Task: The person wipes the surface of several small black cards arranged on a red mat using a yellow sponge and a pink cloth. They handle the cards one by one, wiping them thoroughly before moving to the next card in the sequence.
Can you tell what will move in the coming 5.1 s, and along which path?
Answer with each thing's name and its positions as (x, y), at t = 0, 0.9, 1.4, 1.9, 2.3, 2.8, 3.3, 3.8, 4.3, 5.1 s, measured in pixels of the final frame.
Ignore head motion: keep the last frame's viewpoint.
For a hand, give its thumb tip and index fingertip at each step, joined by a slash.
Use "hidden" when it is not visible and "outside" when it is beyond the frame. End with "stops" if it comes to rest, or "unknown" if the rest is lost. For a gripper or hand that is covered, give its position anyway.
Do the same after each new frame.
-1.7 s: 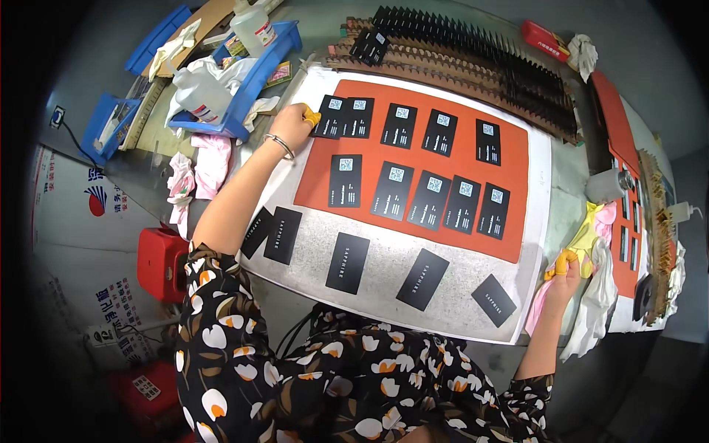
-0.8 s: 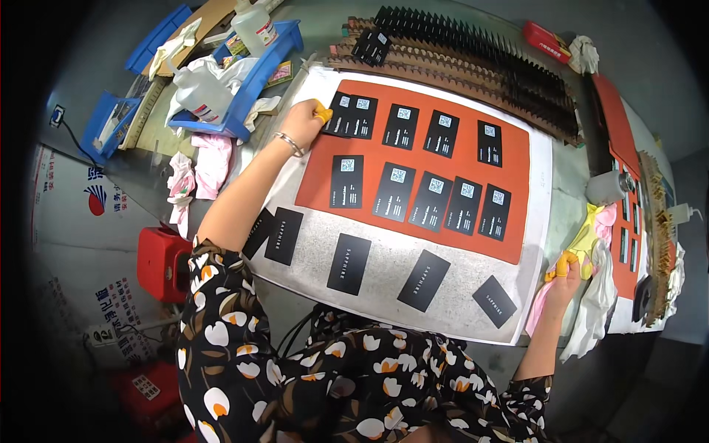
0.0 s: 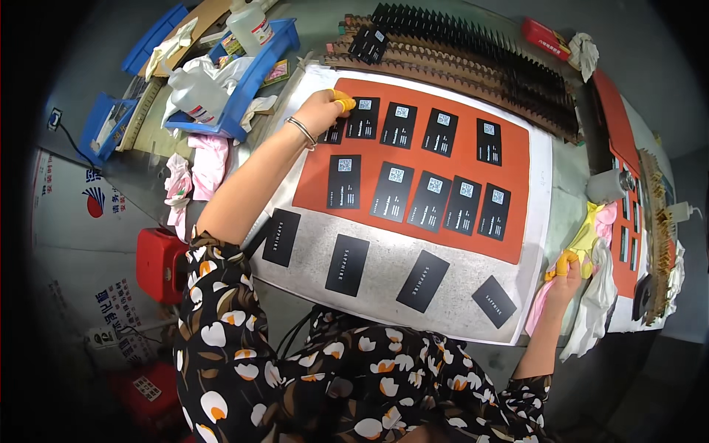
pink cloth wrapped around a round pad: (546, 290) (533, 264) (531, 244) (531, 257) (636, 219) (624, 174) (539, 193) (350, 175) (348, 182) (348, 171)
left hand: (347, 105)/(351, 101) (319, 114)/(306, 92) (529, 262)/(539, 218) (539, 224)/(538, 207) (453, 231)/(469, 191) (399, 239)/(411, 209) (334, 202)/(333, 153) (317, 178)/(328, 156) (325, 166)/(340, 154) (327, 163)/(333, 158)
right hand: (562, 257)/(561, 253) (541, 221)/(536, 219) (539, 231)/(531, 222) (558, 218)/(552, 214) (640, 205)/(640, 196) (631, 171)/(633, 164) (537, 169)/(535, 162) (341, 177)/(353, 170) (344, 183)/(350, 178) (344, 175)/(351, 171)

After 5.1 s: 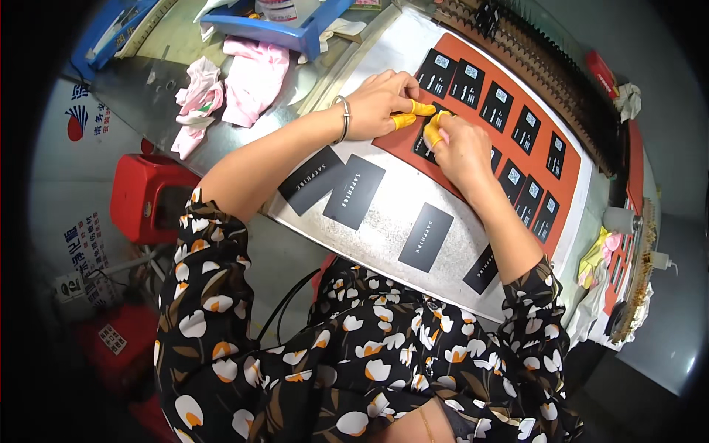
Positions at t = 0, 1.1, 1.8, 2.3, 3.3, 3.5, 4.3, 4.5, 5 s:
pink cloth wrapped around a round pad: (433, 135) (436, 157) (441, 159) (444, 159) (483, 193) (497, 199) (585, 252) (591, 264) (581, 225)
left hand: (408, 118)/(414, 115) (406, 119)/(413, 115) (407, 119)/(416, 115) (406, 119)/(411, 116) (439, 145)/(449, 109) (494, 208)/(498, 157) (513, 212)/(523, 179) (528, 199)/(529, 187) (577, 220)/(568, 219)
right hand: (429, 138)/(436, 136) (439, 145)/(445, 144) (444, 151)/(449, 147) (447, 156)/(451, 151) (488, 161)/(477, 160) (511, 167)/(497, 159) (598, 242)/(595, 237) (603, 251)/(600, 240) (604, 232)/(593, 223)

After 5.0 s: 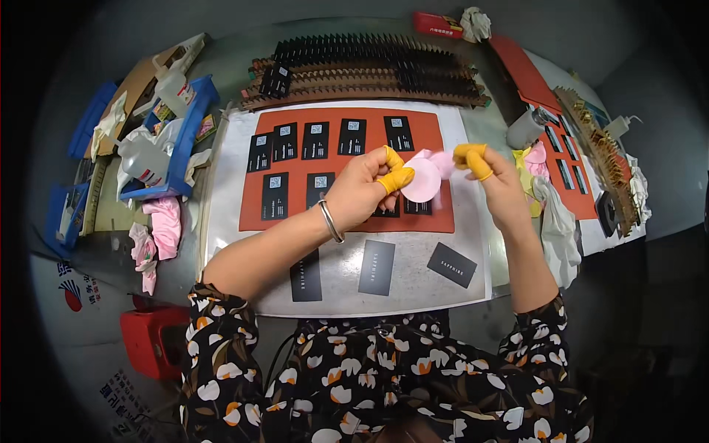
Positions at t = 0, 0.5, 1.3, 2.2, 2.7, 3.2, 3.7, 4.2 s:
pink cloth wrapped around a round pad: (423, 176) (445, 192) (442, 199) (416, 196) (410, 203) (418, 211) (421, 204) (417, 202)
left hand: (412, 175)/(405, 181) (422, 190)/(425, 187) (390, 151)/(391, 163) (395, 181)/(399, 184) (402, 180)/(404, 191) (417, 217)/(398, 196) (414, 238)/(396, 150) (425, 218)/(428, 184)
right hand: (460, 160)/(449, 162) (469, 166)/(461, 175) (445, 174)/(437, 185) (436, 156)/(427, 150) (426, 190)/(432, 204) (432, 192)/(438, 209) (437, 197)/(439, 210) (432, 189)/(429, 201)

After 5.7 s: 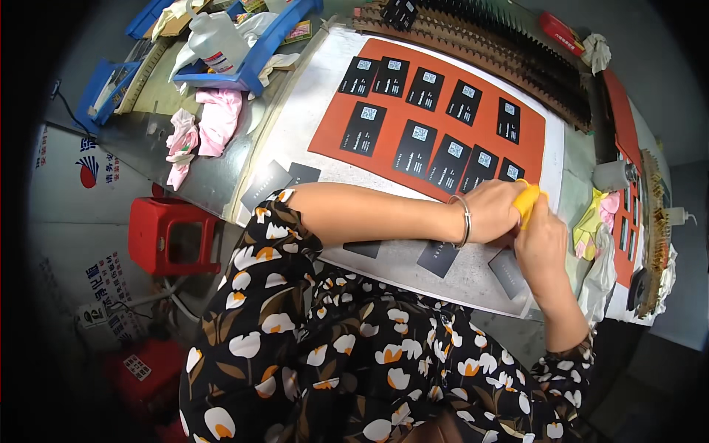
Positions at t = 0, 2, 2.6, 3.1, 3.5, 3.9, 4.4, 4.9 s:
pink cloth wrapped around a round pad: hidden (469, 168) (417, 157) (416, 154) (417, 155) (415, 164) (422, 167) (428, 164)
left hand: (534, 202)/(523, 205) (402, 158)/(418, 115) (341, 110)/(347, 95) (338, 109)/(348, 91) (338, 108)/(348, 90) (337, 108)/(347, 91) (334, 108)/(345, 91) (332, 105)/(345, 89)
right hand: (520, 212)/(524, 207) (479, 160)/(481, 158) (411, 155)/(419, 152) (412, 155)/(417, 153) (410, 148)/(420, 148) (413, 155)/(423, 155) (424, 159)/(432, 156) (431, 158)/(434, 153)

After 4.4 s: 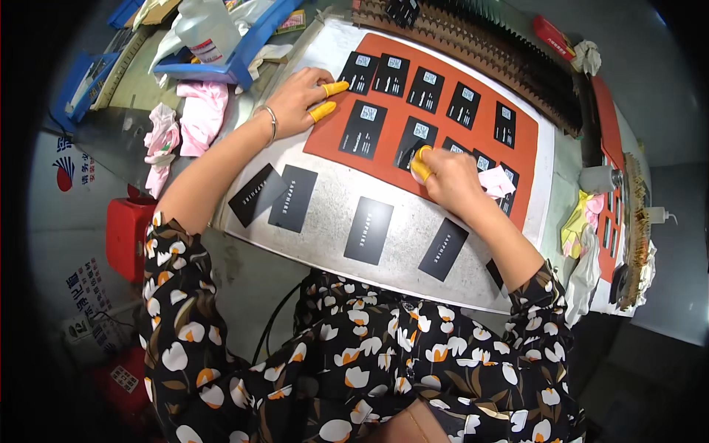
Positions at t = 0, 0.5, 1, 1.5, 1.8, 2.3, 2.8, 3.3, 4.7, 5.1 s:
pink cloth wrapped around a round pad: (421, 168) (428, 166) (412, 145) (455, 181) (438, 183) (438, 183) (445, 186) (451, 189) (445, 190) (455, 162)
right hand: (423, 160)/(431, 157) (431, 159)/(434, 155) (412, 150)/(414, 147) (450, 179)/(457, 174) (439, 178)/(446, 177) (438, 178)/(447, 179) (451, 181)/(453, 178) (456, 184)/(461, 184) (454, 184)/(456, 180) (452, 165)/(455, 164)

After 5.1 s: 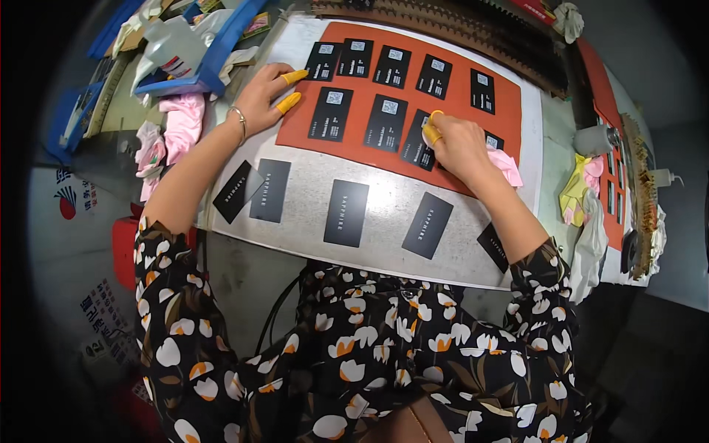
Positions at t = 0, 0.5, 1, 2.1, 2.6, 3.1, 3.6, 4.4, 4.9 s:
pink cloth wrapped around a round pad: (432, 135) (489, 156) (542, 185) (496, 169) (453, 166) (448, 167) (456, 164) (470, 160) (464, 155)
left hand: (296, 97)/(304, 75) (488, 175)/(487, 119) (530, 181)/(526, 155) (411, 158)/(430, 106) (280, 91)/(287, 75) (277, 87)/(287, 74) stops
right hand: (429, 139)/(432, 137) (505, 128)/(492, 120) (555, 156)/(551, 150) (503, 164)/(502, 154) (448, 158)/(455, 158) (448, 154)/(454, 152) (457, 159)/(461, 156) (470, 165)/(468, 160) (460, 158)/(462, 153)

